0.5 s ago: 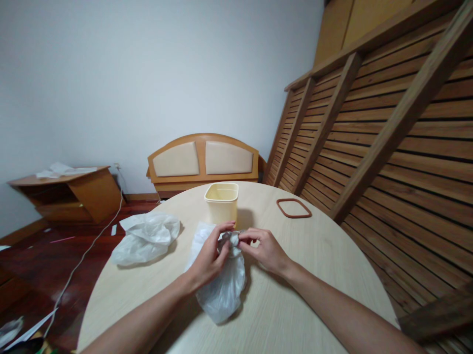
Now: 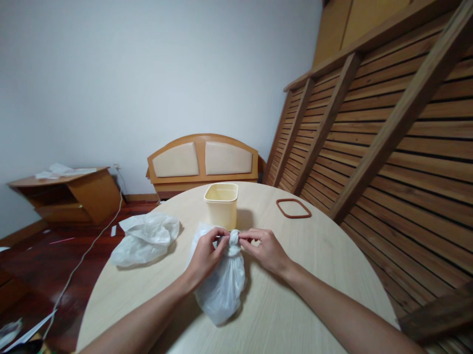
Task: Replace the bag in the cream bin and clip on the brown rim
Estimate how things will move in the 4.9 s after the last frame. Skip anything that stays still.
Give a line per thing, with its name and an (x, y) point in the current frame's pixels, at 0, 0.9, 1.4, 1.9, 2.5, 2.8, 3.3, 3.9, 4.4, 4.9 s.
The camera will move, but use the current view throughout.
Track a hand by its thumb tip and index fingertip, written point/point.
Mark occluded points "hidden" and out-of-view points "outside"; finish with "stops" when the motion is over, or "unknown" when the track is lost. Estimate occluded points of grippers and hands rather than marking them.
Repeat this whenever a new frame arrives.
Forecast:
knotted white plastic bag: (220, 278) (219, 283) (218, 283) (222, 285) (223, 284) (221, 283) (240, 262) (243, 258) (279, 230) (279, 241)
left hand: (229, 237)/(231, 238) (234, 244)/(241, 235) (232, 238)/(232, 241) (240, 251)/(238, 240) (238, 250)/(234, 247) (225, 235)/(228, 235) (238, 264)/(232, 232) (237, 253)/(235, 236) (236, 257)/(237, 239) (239, 266)/(240, 247)
right hand: (239, 241)/(232, 239) (240, 247)/(236, 245) (236, 242)/(237, 244) (239, 243)/(237, 245) (245, 243)/(243, 239) (237, 272)/(225, 243) (250, 235)/(240, 224) (249, 244)/(236, 231) (285, 212)/(276, 206) (266, 233)/(267, 218)

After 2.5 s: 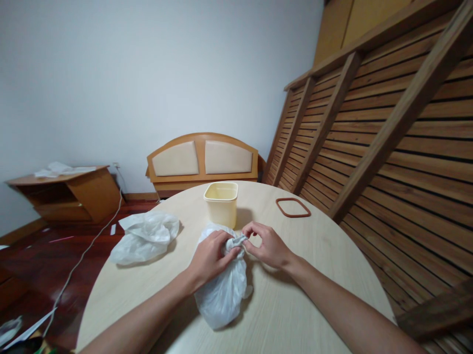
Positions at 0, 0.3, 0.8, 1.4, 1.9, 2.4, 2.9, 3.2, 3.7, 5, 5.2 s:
knotted white plastic bag: (222, 282) (221, 280) (238, 260) (241, 257) (278, 229) (278, 239) (309, 242) (314, 242) (321, 235) (306, 227) (306, 227)
left hand: (238, 248)/(234, 246) (225, 234)/(227, 234) (238, 262)/(232, 231) (237, 252)/(235, 235) (236, 256)/(237, 237) (238, 264)/(240, 246) (238, 265)/(239, 250) (238, 266)/(239, 251) (238, 266)/(239, 251) (231, 270)/(236, 252) (211, 238)/(216, 233)
right hand: (245, 241)/(243, 237) (237, 270)/(225, 241) (249, 233)/(240, 222) (249, 243)/(235, 230) (285, 211)/(276, 205) (266, 232)/(266, 217) (308, 228)/(304, 219) (291, 218)/(298, 210) (292, 215)/(298, 207) (226, 204)/(223, 199) (236, 200)/(232, 197)

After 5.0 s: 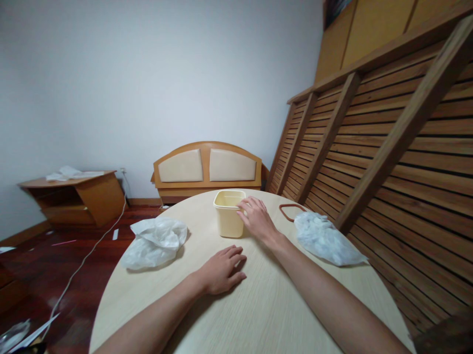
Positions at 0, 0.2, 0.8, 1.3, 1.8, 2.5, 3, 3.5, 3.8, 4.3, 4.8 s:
open translucent white plastic bag: (155, 244) (155, 244) (167, 241) (221, 240) (228, 252) (233, 246) (238, 237) (243, 244) (246, 244) (243, 246) (239, 252)
small cream plastic bin: (230, 213) (237, 211) (248, 209) (254, 203) stops
left hand: (245, 277)/(248, 260) (224, 245)/(228, 240) (204, 235)/(198, 232) (249, 273)/(257, 255) (217, 232)/(220, 221) (220, 236)/(224, 231) (221, 232)/(225, 228) (223, 233)/(225, 236) stops
right hand: (239, 212)/(235, 208) (248, 209)/(244, 206) (257, 208)/(253, 202) (243, 220)/(237, 219) (237, 256)/(247, 247) (252, 224)/(254, 228) (271, 203)/(268, 203) (290, 199)/(287, 202) (288, 199)/(287, 203) (269, 206)/(269, 205) (256, 229)/(254, 226)

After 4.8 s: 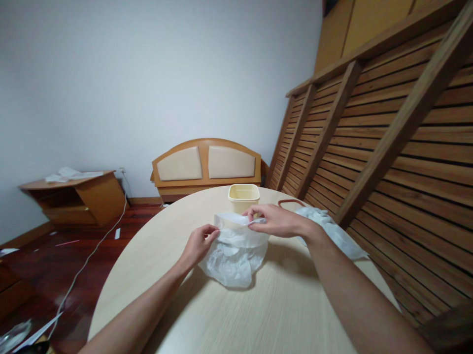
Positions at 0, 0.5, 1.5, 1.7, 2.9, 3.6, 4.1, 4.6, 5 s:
open translucent white plastic bag: (234, 250) (231, 263) (255, 243) (260, 239) (247, 244) (249, 224) (258, 224) (263, 193) (260, 192)
left hand: (221, 231)/(220, 234) (227, 231)/(224, 231) (228, 261)/(233, 251) (226, 255)/(231, 248) (223, 247)/(215, 221) (220, 228)/(206, 208) (222, 229)/(222, 220) (231, 188)/(232, 178) (238, 201)/(240, 197)
right hand: (250, 227)/(248, 223) (231, 249)/(222, 218) (284, 212)/(282, 213) (289, 217)/(283, 207) unknown

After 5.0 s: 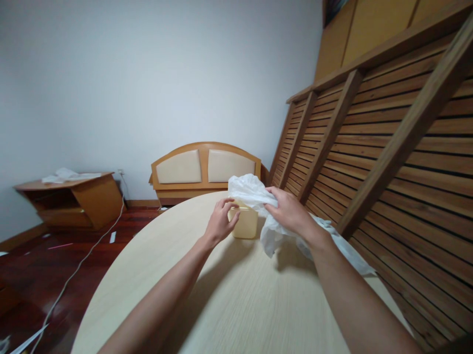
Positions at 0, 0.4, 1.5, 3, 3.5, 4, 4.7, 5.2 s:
open translucent white plastic bag: (261, 204) (264, 209) (278, 253) (269, 257) (266, 256) (262, 249) (263, 257) (266, 260)
small cream plastic bin: (245, 219) (244, 223) (253, 219) (255, 244) stops
left hand: (237, 212)/(239, 208) (237, 219)/(242, 217) (247, 238)/(255, 235) (261, 250)/(259, 240) (244, 229)/(248, 225) (235, 217)/(237, 218) (235, 216)/(235, 217) (231, 214)/(230, 216)
right hand: (267, 203)/(261, 191) (276, 209)/(265, 202) (259, 233)/(248, 207) (270, 220)/(270, 217) (272, 248)/(268, 223) (278, 209)/(276, 210) (270, 213)/(275, 218) (275, 215)/(274, 213)

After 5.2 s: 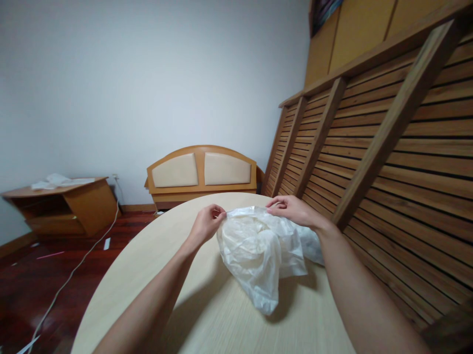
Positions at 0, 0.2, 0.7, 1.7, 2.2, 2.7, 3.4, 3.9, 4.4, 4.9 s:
open translucent white plastic bag: (259, 253) (262, 252) (261, 254) (256, 255) (254, 259) (256, 252) (256, 261) (257, 262) (259, 264) (255, 248)
small cream plastic bin: (248, 239) hidden hidden hidden hidden hidden hidden hidden (247, 252) (247, 246)
left hand: (226, 213)/(225, 215) (226, 214)/(226, 217) (223, 217)/(222, 220) (220, 223)/(219, 220) (233, 218)/(233, 221) (229, 217)/(227, 220) (238, 218)/(238, 215) (238, 221)/(236, 215) (239, 217)/(236, 207) (231, 225)/(234, 214)
right hand: (266, 212)/(266, 210) (267, 206)/(266, 201) (267, 205)/(268, 202) (271, 213)/(270, 213) (268, 219)/(270, 223) (268, 208)/(266, 206) (254, 216)/(249, 215) (254, 219)/(249, 215) (260, 220)/(242, 212) (256, 214)/(242, 207)

